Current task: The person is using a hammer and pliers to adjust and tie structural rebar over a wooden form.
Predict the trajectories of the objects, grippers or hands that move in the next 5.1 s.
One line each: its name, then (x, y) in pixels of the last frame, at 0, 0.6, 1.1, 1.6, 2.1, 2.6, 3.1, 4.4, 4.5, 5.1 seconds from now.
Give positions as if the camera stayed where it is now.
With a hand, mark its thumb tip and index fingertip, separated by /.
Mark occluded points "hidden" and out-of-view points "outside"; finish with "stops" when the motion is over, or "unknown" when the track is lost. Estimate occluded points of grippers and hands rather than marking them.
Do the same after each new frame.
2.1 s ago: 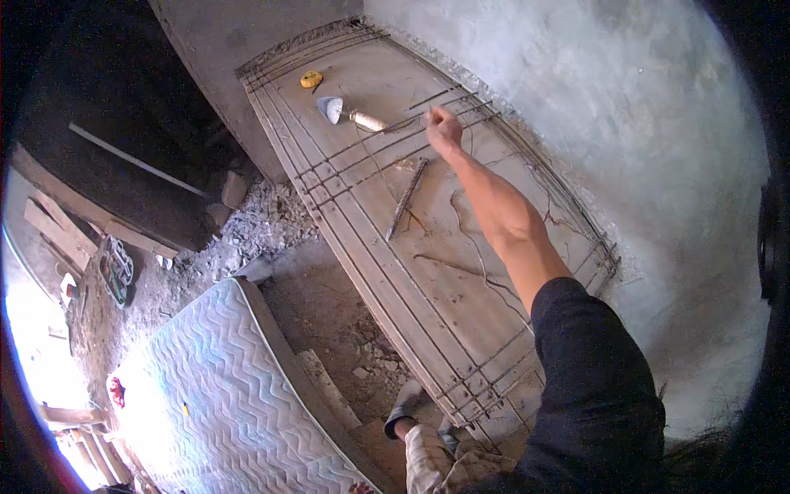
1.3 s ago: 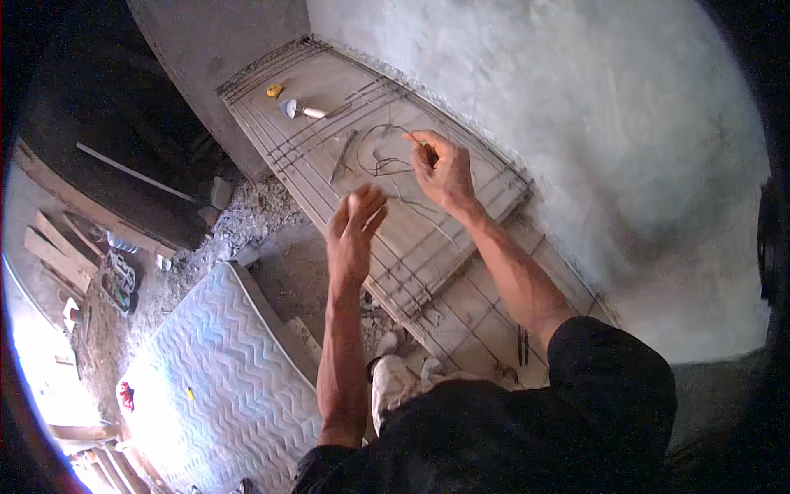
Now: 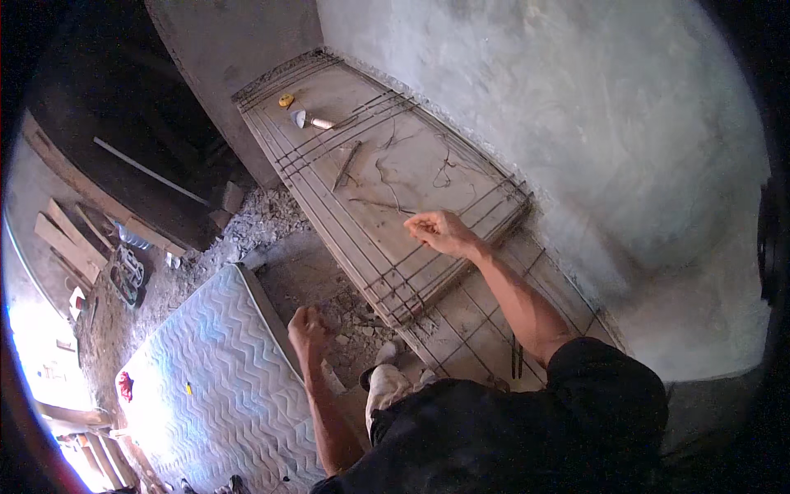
thin tie wire: (390, 138) (390, 138) (393, 143) (358, 118) (313, 124) (328, 105) (367, 26) (450, 343) (453, 344) (425, 349)
left hand: (312, 306)/(318, 314) (310, 372)/(308, 370) (340, 431)/(345, 432) (324, 385)/(328, 390) (343, 417)/(348, 421) (330, 394)/(335, 397) (309, 343)/(312, 346) (423, 331)/(422, 326) (427, 337)/(425, 333) (409, 344)/(406, 338)
right hand: (413, 231)/(409, 228) (404, 133)/(403, 134) (391, 140)/(405, 138) (377, 121)/(383, 117) (311, 130)/(316, 131) (343, 90)/(341, 88) (393, 6)/(377, 7) (478, 332)/(465, 324) (479, 337)/(467, 329) (444, 355)/(435, 349)

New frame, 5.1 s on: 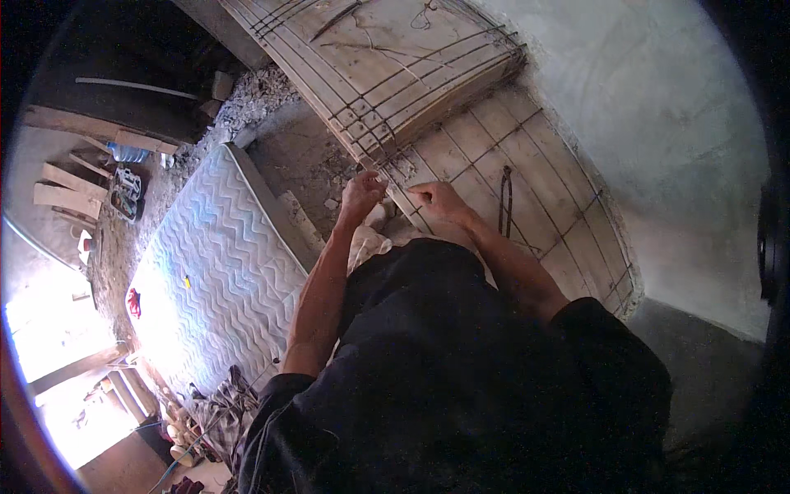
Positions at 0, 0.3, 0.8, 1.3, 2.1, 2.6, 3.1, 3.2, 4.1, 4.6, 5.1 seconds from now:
thin tie wire: (396, 188) (389, 176) (384, 171) (375, 161) (374, 161) (379, 170) (385, 171) (389, 168) (367, 166) (364, 164) (359, 167)
left hand: (381, 184)/(380, 179) (363, 178)/(362, 169) (355, 168)/(357, 164) (356, 161)/(358, 151) (362, 167)/(358, 166) (376, 181)/(374, 176) (381, 171)/(384, 169) (384, 169)/(386, 170) (373, 177)/(377, 174) (376, 181)/(381, 178) (354, 187)/(359, 182)
right hand: (420, 200)/(411, 193) (425, 186)/(413, 180) (419, 182)/(409, 173) (408, 177)/(397, 169) (385, 160)/(391, 161) (383, 160)/(389, 163) (390, 172)/(390, 173) (395, 173)/(391, 171) (377, 171)/(380, 171) (370, 167)/(375, 168) (370, 168)/(371, 164)

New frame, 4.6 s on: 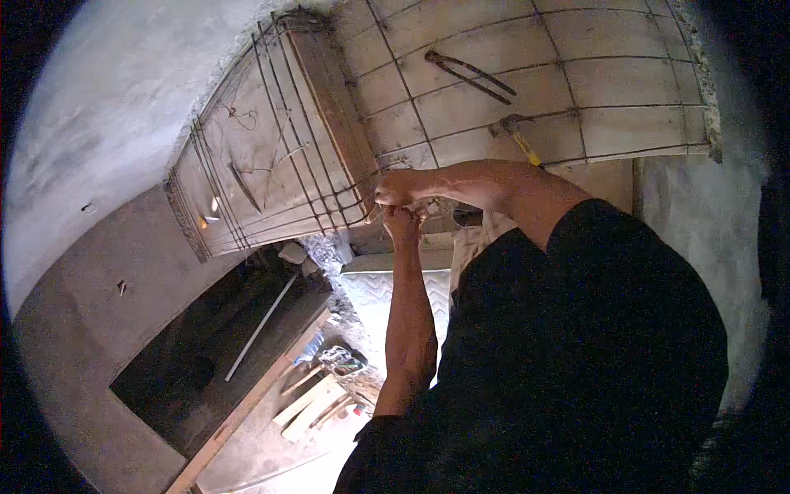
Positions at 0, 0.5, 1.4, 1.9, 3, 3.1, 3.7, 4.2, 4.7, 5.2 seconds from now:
thin tie wire: (381, 206) (385, 207) (381, 208) (369, 209) (370, 210) (370, 210) (375, 206) (396, 195) (406, 176) (390, 188)
left hand: (404, 200)/(403, 192) (405, 216)/(403, 207) (373, 214)/(380, 223) (350, 220)/(338, 222) (351, 214)/(336, 214) (354, 214)/(337, 214) (354, 211)/(342, 218) (394, 202)/(395, 196) (389, 192)/(394, 184) (378, 203)/(391, 192)
right hand: (385, 203)/(389, 197) (387, 203)/(385, 198) (395, 207)/(396, 199) (392, 206)/(397, 194) (387, 206)/(401, 202) (387, 207)/(398, 203) (392, 198)/(400, 194) (392, 196)/(397, 188) (405, 164)/(411, 173) (398, 181)/(392, 171)

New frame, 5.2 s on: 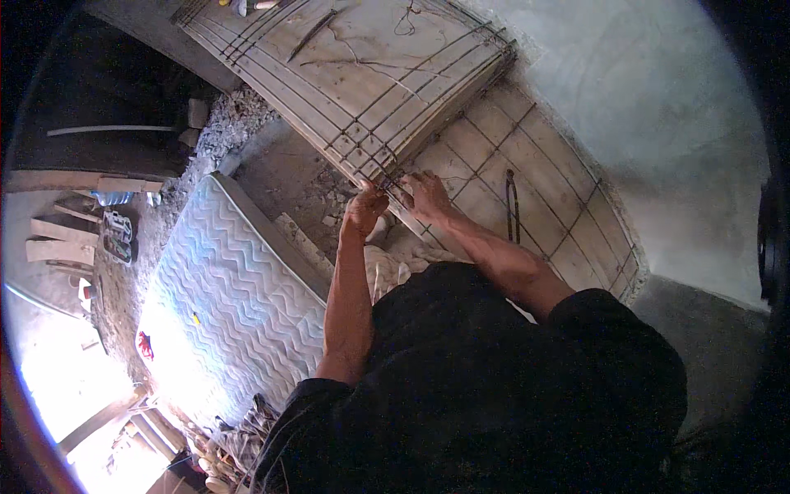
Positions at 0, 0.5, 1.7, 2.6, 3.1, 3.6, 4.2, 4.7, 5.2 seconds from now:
long-handled steel pliers: (512, 204) (512, 204) (512, 204) (491, 196) (427, 193) (428, 189) (427, 195) (434, 208) (430, 204)
thin tie wire: (389, 186) (387, 191) (415, 191) (401, 193) (396, 192) (401, 193) (396, 197) (387, 189) (387, 189)
left hand: (368, 182)/(380, 188) (355, 176)/(374, 188) (403, 201)/(401, 191) (414, 206)/(401, 189) (421, 201)/(412, 185) (425, 199)/(412, 187) (423, 202)/(411, 191) (397, 178)/(416, 182) (403, 177)/(417, 181)
right hand: (404, 192)/(408, 182) (391, 200)/(397, 177) (469, 193)/(476, 190) (499, 204)/(499, 195) (453, 201)/(439, 184) (452, 196)/(430, 178) (457, 191)/(435, 181) (440, 200)/(444, 216) (435, 212)/(444, 201)

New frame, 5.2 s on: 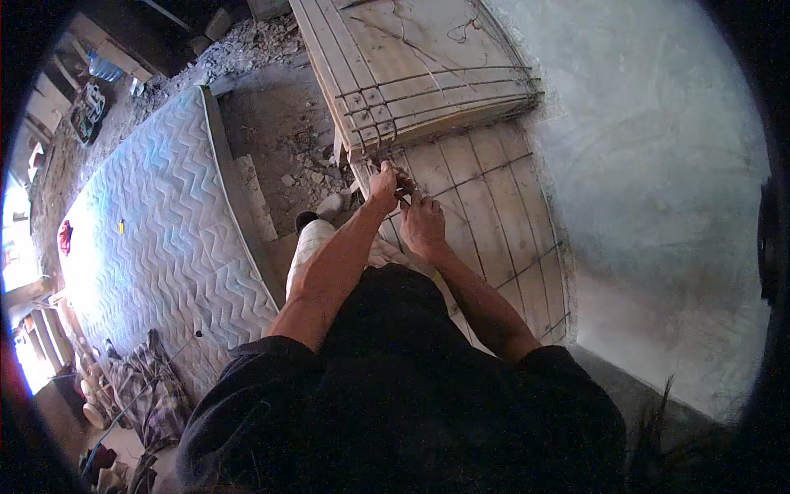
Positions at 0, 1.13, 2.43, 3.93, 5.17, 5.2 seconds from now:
long-handled steel pliers: (405, 194) (406, 193) (411, 192) (397, 222) (407, 210) (407, 212)
left hand: (388, 160)/(399, 170) (400, 167)/(399, 180) (402, 171)/(406, 177) (400, 188)/(403, 194) (406, 176)/(400, 205) (406, 177)/(399, 204)
right hand: (406, 203)/(418, 197) (416, 199)/(409, 219) (416, 205)/(428, 199) (405, 218)/(400, 233) (404, 214)/(410, 218) (403, 213)/(409, 218)

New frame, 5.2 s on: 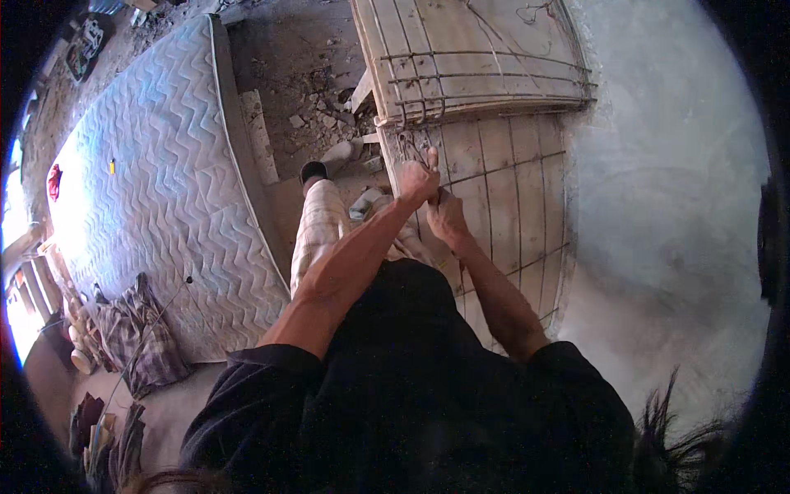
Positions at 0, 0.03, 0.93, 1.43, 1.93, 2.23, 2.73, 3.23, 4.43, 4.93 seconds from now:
long-handled steel pliers: (431, 189) (430, 191) (426, 196) (443, 193) (487, 179) (527, 195) (513, 204) (484, 214) (490, 228) (490, 228)
thin tie wire: (407, 140) (407, 140) (407, 140) (420, 151) (456, 149) (450, 152) (391, 125) (373, 111) (444, 156) (426, 136)
left hand: (436, 153)/(423, 180) (436, 155)/(422, 180) (426, 154)/(416, 167) (438, 176)/(428, 170) (453, 158)/(454, 155) (449, 161)/(455, 167) (402, 126)/(408, 128) (389, 130)/(388, 121) (451, 143)/(446, 144) (416, 146)/(410, 127)
right hand: (428, 194)/(432, 198) (427, 193)/(432, 198) (426, 190)/(427, 212) (454, 202)/(447, 225) (506, 211)/(495, 200) (524, 224)/(512, 221) (499, 221)/(501, 216) (469, 234)/(479, 227) (453, 177)/(451, 166) (452, 145)/(449, 140)

